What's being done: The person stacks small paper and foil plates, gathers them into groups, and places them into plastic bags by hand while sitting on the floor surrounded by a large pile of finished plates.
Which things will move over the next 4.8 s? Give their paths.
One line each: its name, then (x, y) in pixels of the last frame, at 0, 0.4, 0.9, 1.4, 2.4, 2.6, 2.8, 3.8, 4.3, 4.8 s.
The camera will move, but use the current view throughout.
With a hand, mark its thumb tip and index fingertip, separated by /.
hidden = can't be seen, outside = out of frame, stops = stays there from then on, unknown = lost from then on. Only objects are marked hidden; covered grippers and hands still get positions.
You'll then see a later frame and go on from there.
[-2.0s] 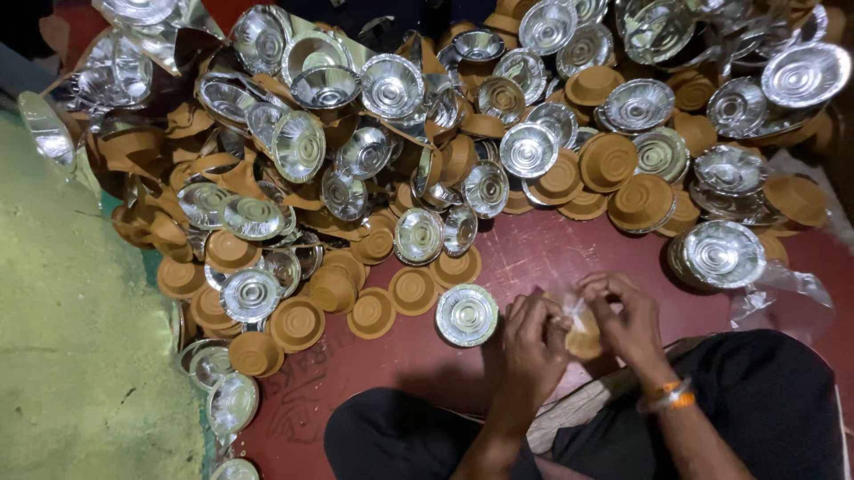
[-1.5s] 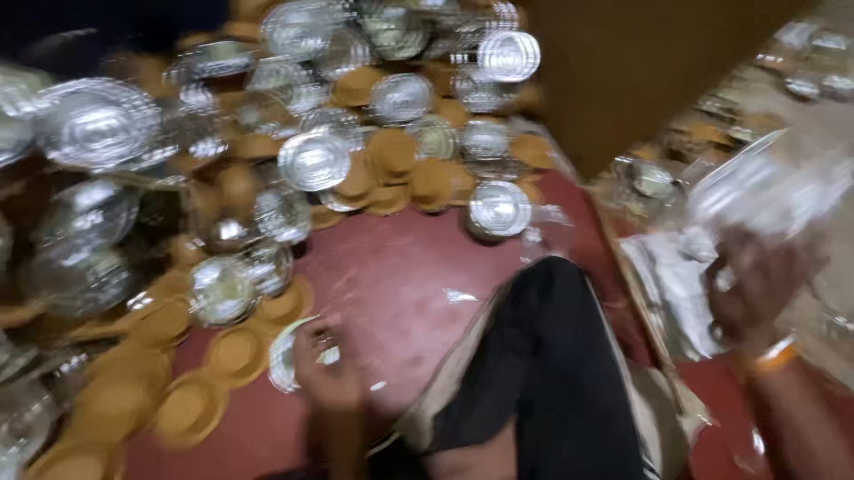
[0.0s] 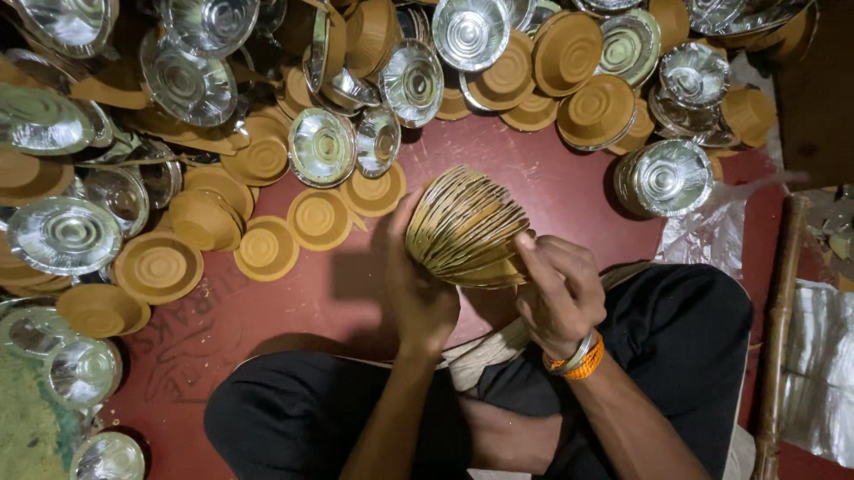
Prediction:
stack of foil-lined paper plates: (467, 229) (468, 232) (467, 232) (466, 238) (467, 242) (480, 246) (434, 259) (418, 284) stops
short stack of foil-lined paper plates: hidden hidden hidden hidden hidden hidden (513, 315) (546, 341) stops
clear plastic bag: (705, 229) (705, 229) (705, 229) (705, 229) (705, 229) (705, 229) (705, 229) (617, 195) (479, 287) (477, 311)
left hand: (444, 257)/(417, 192) (461, 248)/(411, 194) (458, 248)/(415, 197) (457, 253)/(419, 199) (452, 251)/(421, 200) (454, 261)/(428, 204) (422, 248)/(394, 212) (500, 252)/(513, 241) (483, 257)/(493, 250) (466, 237)/(477, 254)
right hand: (528, 259)/(528, 240) (510, 259)/(524, 250) (525, 269)/(520, 236) (522, 264)/(514, 253) (515, 267)/(513, 237) (502, 261)/(511, 242) (497, 276)/(496, 261) (661, 221)/(667, 214) (506, 265)/(513, 240) (501, 279)/(485, 283)

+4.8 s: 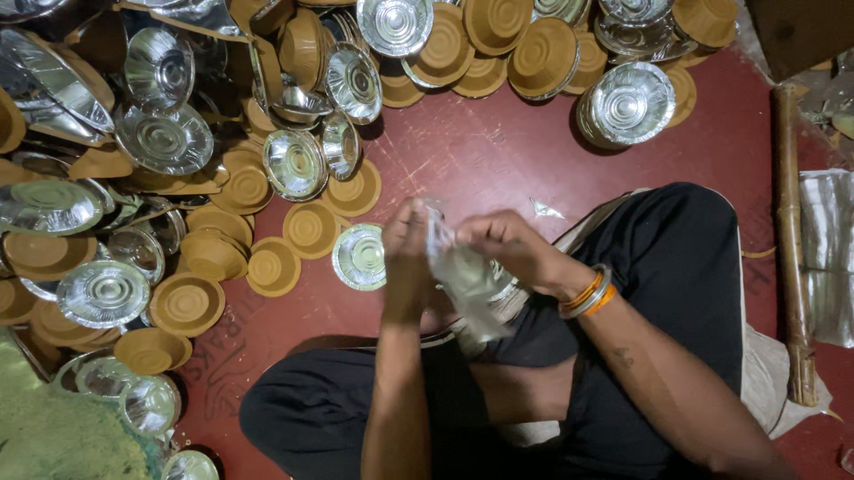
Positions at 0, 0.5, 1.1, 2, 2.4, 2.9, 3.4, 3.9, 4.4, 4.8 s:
short stack of foil-lined paper plates: (491, 277) (491, 277) (465, 226) (482, 258) (484, 251) (466, 245) (458, 238) (482, 266) (472, 262) (455, 216)
clear plastic bag: (462, 271) (463, 231) (477, 221) (481, 252) (481, 247) (467, 245) (462, 250) (484, 258) (474, 255) (457, 215)
left hand: (419, 203)/(436, 216) (437, 218)/(450, 218) (432, 221)/(426, 227) (478, 219)/(471, 220) (462, 210)/(456, 223) (456, 208)/(451, 220) (451, 207)/(450, 215) (476, 218)/(469, 221) (460, 211)/(456, 219) (418, 205)/(413, 214)
right hand: (465, 233)/(454, 242) (482, 251)/(477, 212) (527, 226)/(522, 217) (485, 235)/(473, 228) (483, 230)/(475, 216) (475, 242)/(468, 215) (468, 254)/(461, 236) (485, 217)/(479, 207) (474, 242)/(476, 228) (507, 228)/(486, 230)

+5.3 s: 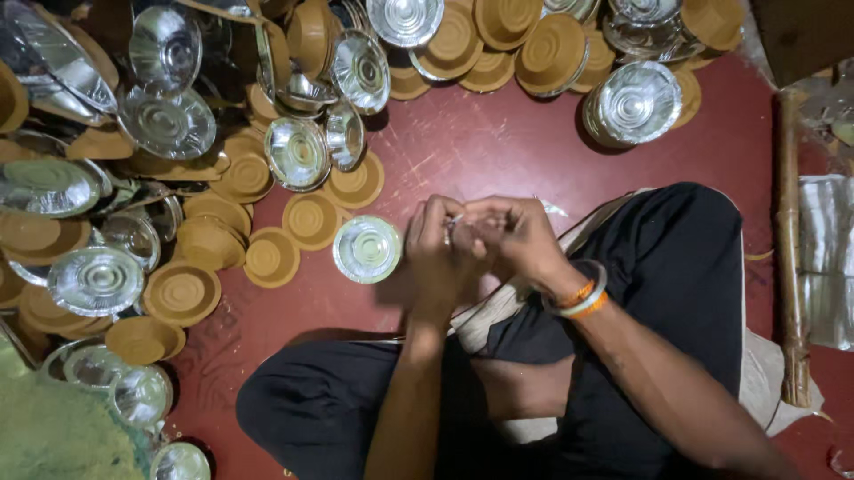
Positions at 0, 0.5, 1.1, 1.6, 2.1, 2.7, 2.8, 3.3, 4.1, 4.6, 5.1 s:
stack of foil-lined paper plates: (367, 249) (367, 249) (367, 249) (368, 233) (458, 200) (432, 171) (433, 174) (425, 183) (438, 188) (441, 189) (452, 195)
short stack of foil-lined paper plates: (474, 243) (475, 243) outside hidden hidden hidden hidden hidden hidden hidden hidden
clear plastic bag: (470, 237) (472, 235) outside hidden hidden hidden hidden hidden hidden hidden hidden
left hand: (472, 214)/(458, 214) (441, 204)/(433, 209) (432, 182)/(426, 188) (406, 220)/(367, 174) (459, 212)/(433, 167) (445, 211)/(401, 149) (446, 212)/(399, 152) (438, 206)/(396, 159) (442, 202)/(406, 161) (440, 202)/(411, 160) (443, 217)/(422, 161)
right hand: (480, 214)/(471, 204) (482, 216)/(474, 204) (778, 298)/(783, 256) (732, 211)/(745, 171) (482, 172)/(483, 143) (509, 183)/(505, 179) (512, 187)/(499, 167) (493, 195)/(488, 175) (492, 199)/(491, 178) (505, 202)/(480, 165) (495, 200)/(488, 171)

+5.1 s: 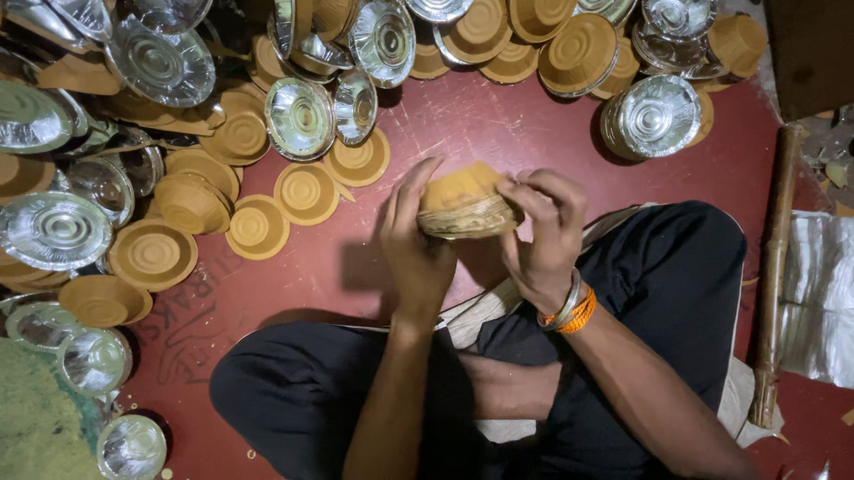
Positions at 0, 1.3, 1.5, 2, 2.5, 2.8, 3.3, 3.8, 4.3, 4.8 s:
stack of foil-lined paper plates: (468, 203) (497, 260) stops
clear plastic bag: hidden hidden hidden outside (676, 252) (496, 223) (460, 210) (427, 179) (484, 210) (478, 217)
clear plastic bag: hidden hidden hidden hidden hidden hidden (485, 236) (535, 201) (758, 300) (758, 300)
left hand: (446, 220)/(436, 157) (395, 192)/(367, 170) (418, 188)/(401, 166) (440, 184)/(433, 167) (544, 252)/(552, 241) (488, 220)/(496, 213) (461, 198)/(465, 215) (440, 188)/(453, 199) (482, 201)/(480, 205) (468, 198)/(474, 197)
right hand: (503, 211)/(506, 180) (669, 376)/(665, 347) outside outside (659, 331)/(683, 308) (546, 209)/(558, 167) (521, 201)/(526, 221) (739, 315)/(753, 304) (498, 213)/(495, 193) (493, 222)/(491, 191)

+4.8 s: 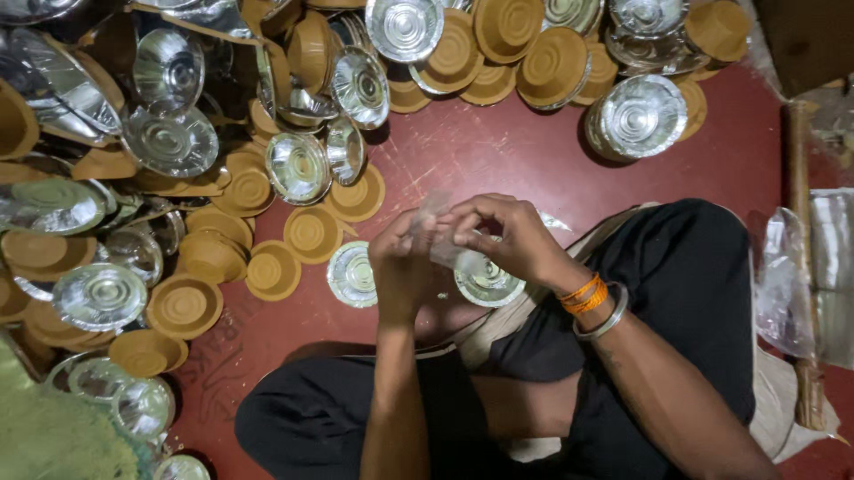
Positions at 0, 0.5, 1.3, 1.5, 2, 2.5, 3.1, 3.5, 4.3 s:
stack of foil-lined paper plates: (488, 277) (488, 277) (488, 277) (488, 277) (435, 228) (444, 195) (499, 274) (453, 273) (434, 215)
clear plastic bag: (446, 236) (449, 243) (500, 220) (486, 215) (446, 222) (443, 198) (497, 264) (473, 257) (433, 215)
left hand: (433, 220)/(442, 218) (422, 220)/(428, 215) (437, 218)/(443, 231) (450, 218)/(463, 226) (411, 214)/(427, 216) (440, 236)/(423, 239) (480, 219)/(472, 227) (474, 216)/(463, 233) (421, 217)/(424, 228)
right hand: (461, 239)/(454, 211) (451, 232)/(449, 221) (558, 158)/(546, 175) (508, 205)/(505, 156) (485, 235)/(475, 190) (500, 235)/(500, 218) (496, 206)/(487, 201) (471, 267)/(464, 256) (473, 252)/(463, 245)

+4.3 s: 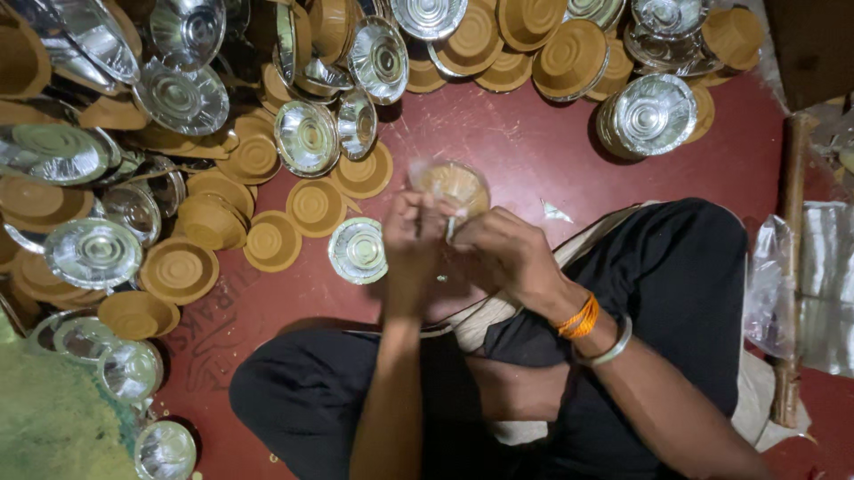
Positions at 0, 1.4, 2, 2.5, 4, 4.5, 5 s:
thin stack of foil-lined plates: (359, 251) (359, 251) (460, 243) (662, 97) hidden hidden hidden
tall stack of foil-lined plates: (650, 116) (650, 116) (650, 116) (650, 116) (465, 186) (458, 186) (450, 189)
left hand: (436, 196)/(437, 208) (422, 154)/(417, 143) (439, 236)/(426, 222) (481, 220)/(470, 202) (453, 216)/(405, 168) (438, 208)/(387, 168) (440, 210)/(387, 169)
right hand: (485, 237)/(477, 228) outside (518, 189)/(528, 158) (681, 100)/(719, 73) (506, 205)/(502, 207) (513, 217)/(491, 193) (496, 211)/(502, 219)

